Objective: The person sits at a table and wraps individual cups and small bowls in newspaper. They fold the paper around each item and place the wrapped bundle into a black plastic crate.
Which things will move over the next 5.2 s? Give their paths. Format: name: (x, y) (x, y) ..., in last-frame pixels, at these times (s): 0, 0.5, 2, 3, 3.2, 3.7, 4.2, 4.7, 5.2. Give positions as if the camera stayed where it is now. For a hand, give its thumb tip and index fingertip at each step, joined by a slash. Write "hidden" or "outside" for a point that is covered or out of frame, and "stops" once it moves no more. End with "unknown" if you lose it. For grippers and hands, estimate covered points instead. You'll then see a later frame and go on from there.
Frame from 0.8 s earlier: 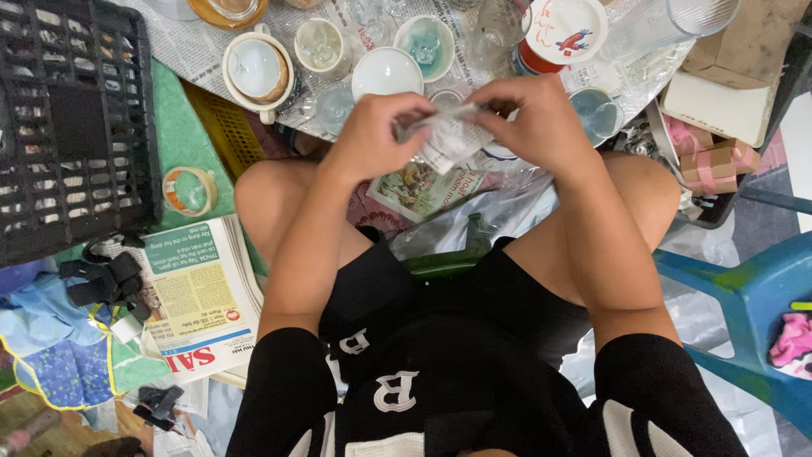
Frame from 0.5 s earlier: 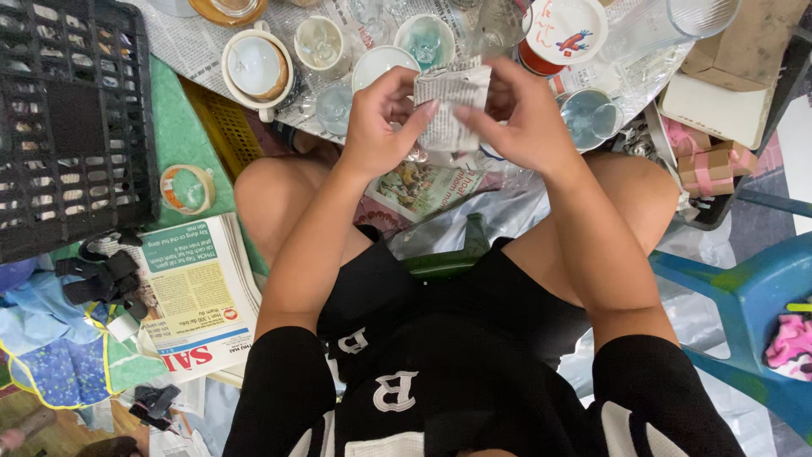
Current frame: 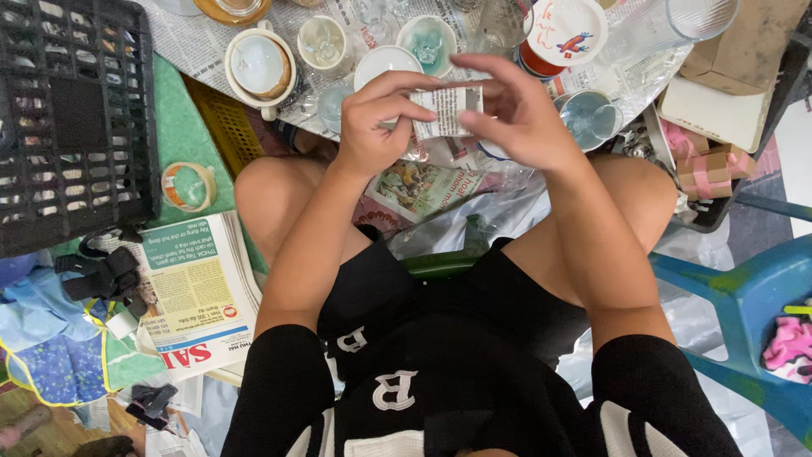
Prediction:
newspaper sheet with blue lettering: hidden outside outside outside outside outside outside (448, 9) (430, 34)
left hand: (410, 109)/(430, 107) (415, 108)/(419, 92) unknown
right hand: (471, 115)/(460, 67) (435, 117)/(437, 102) (341, 202)/(313, 166) outside outside outside outside (527, 89)/(512, 45) (486, 65)/(513, 33)

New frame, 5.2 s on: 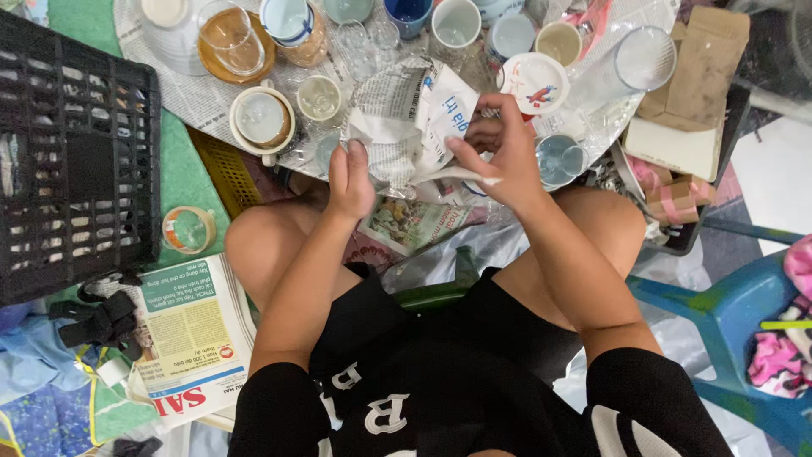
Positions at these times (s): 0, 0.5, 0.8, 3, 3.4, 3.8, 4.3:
newspaper sheet with blue lettering: (409, 124) (412, 132) (406, 131) (319, 112) (407, 145) (448, 152) (417, 177)
white dish with colorful pattern: hidden (415, 153) (406, 154) (394, 11) (394, 11) hidden hidden
left hand: (353, 146)/(375, 132) (340, 143)/(360, 121) (325, 142)/(348, 121) (237, 109)/(277, 97) (388, 151)/(333, 83) (402, 171)/(377, 112) (350, 122)/(349, 110)
right hand: (457, 139)/(477, 114) (461, 151)/(491, 130) (457, 151)/(481, 143) (444, 33)/outside (474, 110)/(468, 107) (520, 114)/(529, 100) (466, 157)/(472, 157)

